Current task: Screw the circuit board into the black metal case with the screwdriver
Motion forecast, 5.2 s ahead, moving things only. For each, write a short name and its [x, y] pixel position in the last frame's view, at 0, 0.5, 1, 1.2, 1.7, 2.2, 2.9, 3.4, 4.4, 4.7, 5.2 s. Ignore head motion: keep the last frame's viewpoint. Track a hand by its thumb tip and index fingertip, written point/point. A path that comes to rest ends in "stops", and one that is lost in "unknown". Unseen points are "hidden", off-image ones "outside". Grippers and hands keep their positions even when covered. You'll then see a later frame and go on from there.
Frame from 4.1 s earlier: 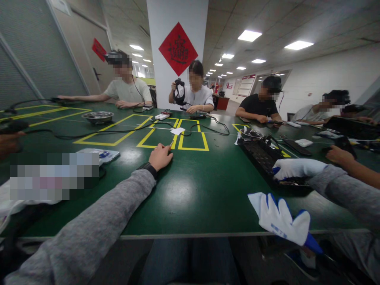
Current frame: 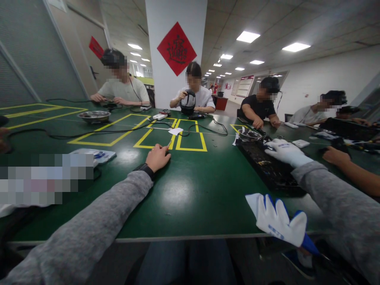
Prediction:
black metal case: [269, 165] [274, 164] [203, 162] [193, 165] [192, 167] [193, 167] [194, 167] [196, 168] [194, 165] stops
red-handled screwdriver: [167, 148] [166, 147] [165, 147] [166, 146] [172, 139] [219, 148] [219, 160] stops
small narrow circuit board: hidden [191, 162] [191, 162] [191, 162] [191, 162] [191, 162] [191, 162] [190, 161] [184, 184] stops
left hand: [171, 153]/[169, 147] [167, 152]/[167, 147] [165, 151]/[165, 145] [165, 151]/[165, 145] [172, 143]/[171, 137] [186, 147]/[186, 137] [180, 150]/[181, 147] stops
right hand: [268, 154]/[271, 151] [290, 157]/[291, 161] [223, 158]/[224, 162] [212, 160]/[213, 163] [210, 159]/[212, 159] [215, 141]/[215, 142] [202, 154]/[202, 144] [193, 160]/[193, 158] [190, 184]/[193, 181] stops

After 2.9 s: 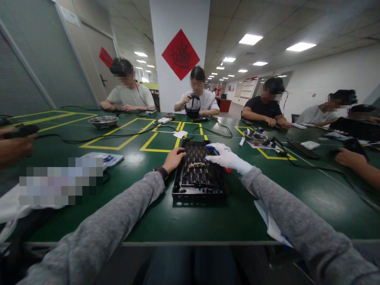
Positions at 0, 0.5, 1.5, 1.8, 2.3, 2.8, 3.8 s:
small narrow circuit board: [197, 165] [196, 164] [190, 187] stops
right hand: [208, 157]/[207, 147] [198, 162]/[198, 161] [196, 188]/[199, 184] stops

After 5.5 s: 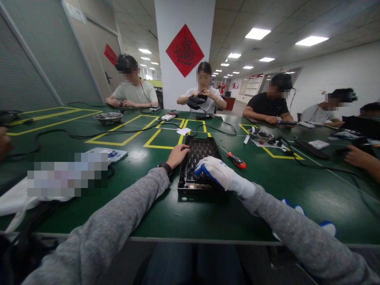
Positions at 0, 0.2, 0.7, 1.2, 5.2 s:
red-handled screwdriver: [236, 160] [236, 160] [238, 143] [240, 128] [225, 145]
left hand: [188, 150]/[190, 148] [187, 151]/[191, 148] [187, 149]/[189, 146] [180, 147]/[181, 147] [205, 155]/[204, 159]
right hand: [205, 169]/[197, 173] [210, 153]/[202, 144] unknown

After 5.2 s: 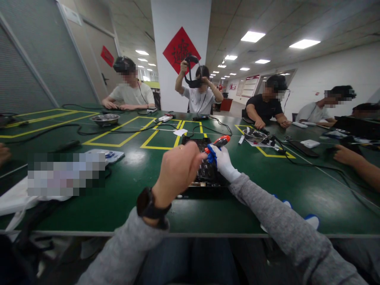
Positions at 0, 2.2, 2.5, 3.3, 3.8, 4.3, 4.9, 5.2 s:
left hand: [196, 153]/[195, 157] [188, 156]/[190, 153] [189, 156]/[191, 153] [188, 155]/[191, 146] [188, 155]/[191, 146] [190, 156]/[195, 145] [190, 154]/[191, 152] [192, 157]/[189, 153]
right hand: [212, 145]/[211, 147] [218, 150]/[217, 157] [218, 149]/[216, 152] [197, 146]/[203, 155] [194, 152]/[195, 153] stops

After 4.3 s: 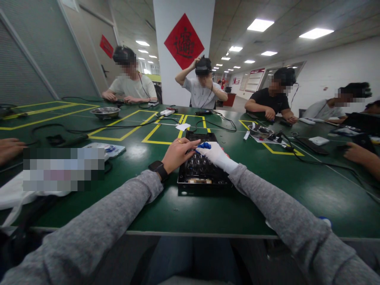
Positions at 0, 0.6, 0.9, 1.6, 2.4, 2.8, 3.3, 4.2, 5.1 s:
left hand: [194, 152]/[200, 140] [195, 150]/[195, 147] [197, 153]/[194, 149] [188, 146]/[180, 154] [187, 144]/[181, 154] [185, 143]/[181, 153] [191, 151]/[191, 152] [194, 151]/[193, 151] [189, 145]/[187, 151]
right hand: [198, 149]/[200, 152] [198, 147]/[201, 150] [198, 148]/[202, 151] [193, 176]/[187, 175] [191, 173]/[189, 179] [188, 177]/[189, 176] [194, 151]/[195, 153] [196, 148]/[198, 151] [190, 171]/[190, 171]

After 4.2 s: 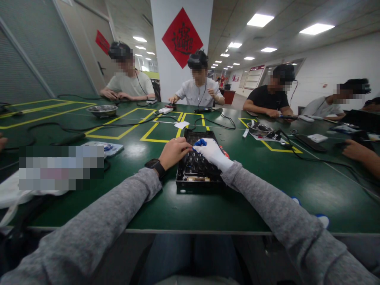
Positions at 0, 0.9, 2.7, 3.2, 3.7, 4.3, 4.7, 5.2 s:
left hand: [192, 150]/[192, 149] [188, 144]/[186, 149] [188, 144]/[187, 151] [188, 144]/[186, 151] [187, 145]/[185, 151] [187, 144]/[186, 151] [187, 144]/[185, 151] [183, 147]/[186, 151]
right hand: [195, 147]/[196, 150] [188, 169]/[189, 169] unknown

